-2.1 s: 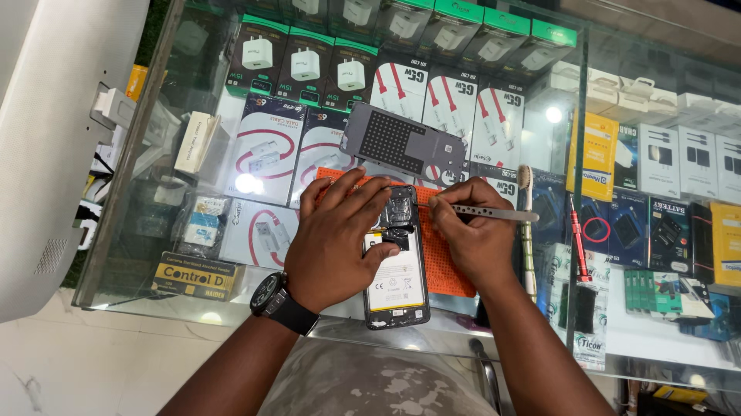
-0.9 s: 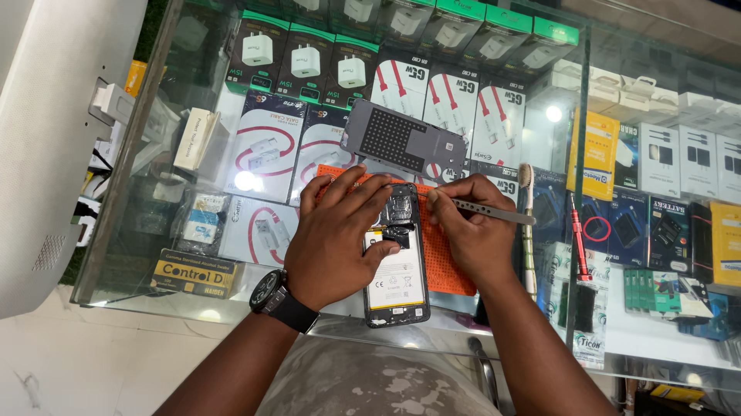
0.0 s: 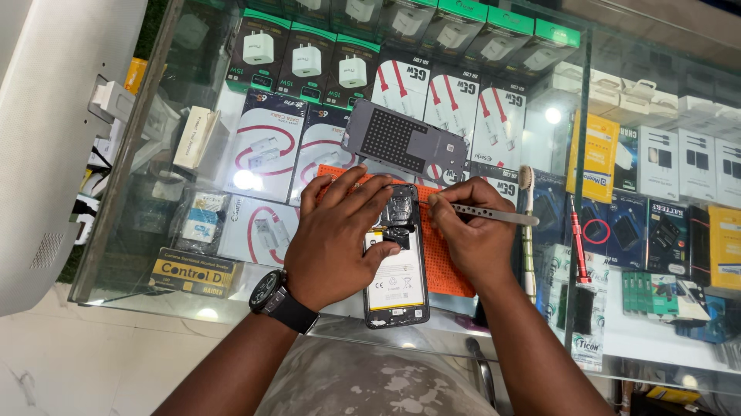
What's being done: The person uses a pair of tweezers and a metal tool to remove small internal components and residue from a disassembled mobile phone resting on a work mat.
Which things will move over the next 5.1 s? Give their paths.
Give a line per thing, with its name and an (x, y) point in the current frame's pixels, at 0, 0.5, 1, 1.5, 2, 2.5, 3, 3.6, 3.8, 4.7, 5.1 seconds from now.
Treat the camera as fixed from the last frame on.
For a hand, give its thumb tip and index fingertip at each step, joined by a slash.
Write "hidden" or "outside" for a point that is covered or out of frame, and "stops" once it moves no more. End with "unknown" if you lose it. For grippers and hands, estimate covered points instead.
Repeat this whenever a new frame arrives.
metal tweezers: (479, 211) (478, 211) (477, 209) (478, 210) (477, 210) (477, 209) (478, 207) (477, 206) (476, 203) (481, 195) (513, 197)
left hand: (395, 251)/(387, 192) (395, 251)/(386, 191) (395, 250)/(385, 190) (395, 251)/(385, 191) (394, 251)/(385, 191) (395, 251)/(386, 190) (395, 251)/(386, 191) (394, 249)/(386, 190) (395, 251)/(385, 190) (395, 251)/(385, 190) (404, 222)/(408, 179)
right hand: (437, 199)/(442, 203) (437, 197)/(441, 201) (433, 197)/(437, 200) (432, 197)/(437, 199) (431, 196)/(435, 200) (430, 195)/(435, 199) (429, 194)/(433, 198) (428, 194)/(432, 199) (426, 192)/(430, 194) (434, 185)/(436, 181) (498, 177)/(473, 161)

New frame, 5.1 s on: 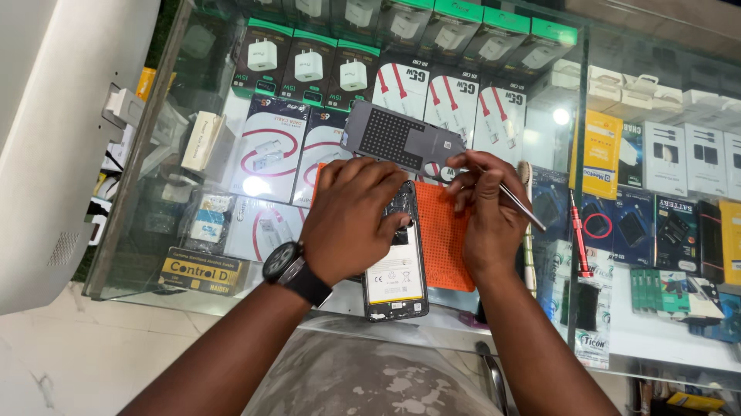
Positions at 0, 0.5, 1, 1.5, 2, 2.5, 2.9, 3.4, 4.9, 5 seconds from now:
metal tweezers: (507, 192) (493, 188) (494, 189) (482, 195) (473, 206) (483, 209) (482, 210) (459, 215) (482, 229) (480, 224)
opened phone with exposed battery: (393, 251) (393, 251) (393, 251) (393, 251) (393, 251) (393, 251) (393, 251) (393, 251) (365, 223) (366, 225)
left hand: (401, 219)/(403, 176) (418, 189)/(418, 187) (381, 167)/(378, 168) (287, 143)/(274, 160) (362, 173)/(360, 159) (394, 189)/(393, 188) (365, 180)/(365, 181) (380, 242)/(352, 183) (383, 248)/(389, 169) (384, 247)/(389, 167)
right hand: (491, 171)/(467, 157) (478, 167)/(460, 158) (477, 169)/(459, 156) (463, 175)/(445, 164) (445, 196)/(435, 179) (466, 209)/(448, 197) (463, 209)/(446, 196) (439, 191)/(429, 177) (464, 217)/(452, 207) (452, 219)/(455, 207)

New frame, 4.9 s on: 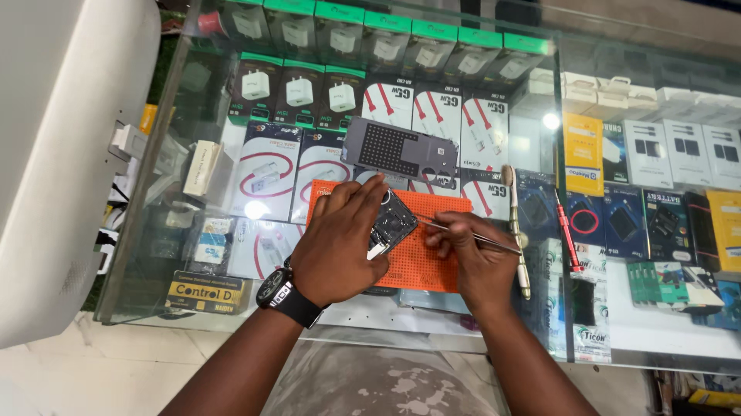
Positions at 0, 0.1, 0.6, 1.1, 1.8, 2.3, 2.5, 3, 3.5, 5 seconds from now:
metal tweezers: (471, 236) (470, 232) (465, 256) (465, 254) (467, 252) (474, 248) (468, 251) (469, 252) (470, 250) (463, 246)
right hand: (453, 225)/(443, 218) (444, 229)/(446, 217) (434, 238)/(443, 237) (431, 235)/(439, 237) (433, 235)/(440, 235) (439, 232)/(444, 233) (434, 234)/(440, 235) (433, 234)/(440, 236) (439, 230)/(443, 232) (432, 233)/(437, 229)

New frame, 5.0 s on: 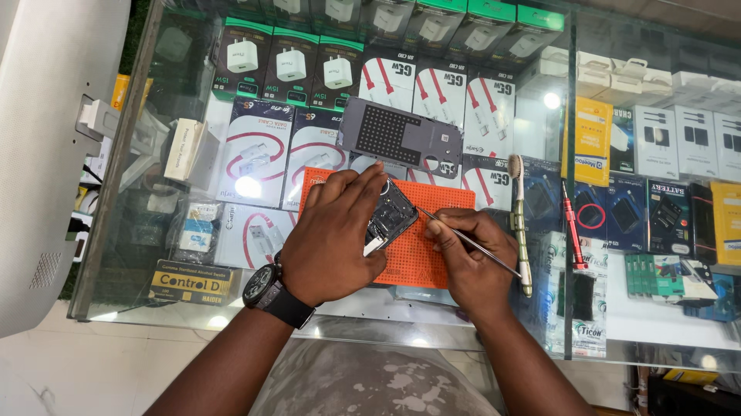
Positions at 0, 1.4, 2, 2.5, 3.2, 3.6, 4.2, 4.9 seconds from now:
metal tweezers: (469, 242) (477, 244) (466, 248) (486, 228) (477, 236) (479, 245) stops
left hand: (374, 254)/(380, 175) (394, 245)/(397, 200) (400, 233)/(394, 233) (334, 165)/(309, 195) (391, 249)/(372, 175) (382, 251)/(386, 181) stops
right hand: (437, 227)/(442, 222) (443, 238)/(445, 226) (437, 251)/(431, 236) (460, 217)/(451, 206) (445, 220)/(445, 209) (441, 229)/(452, 230) (448, 231)/(459, 236) (446, 232)/(457, 234)

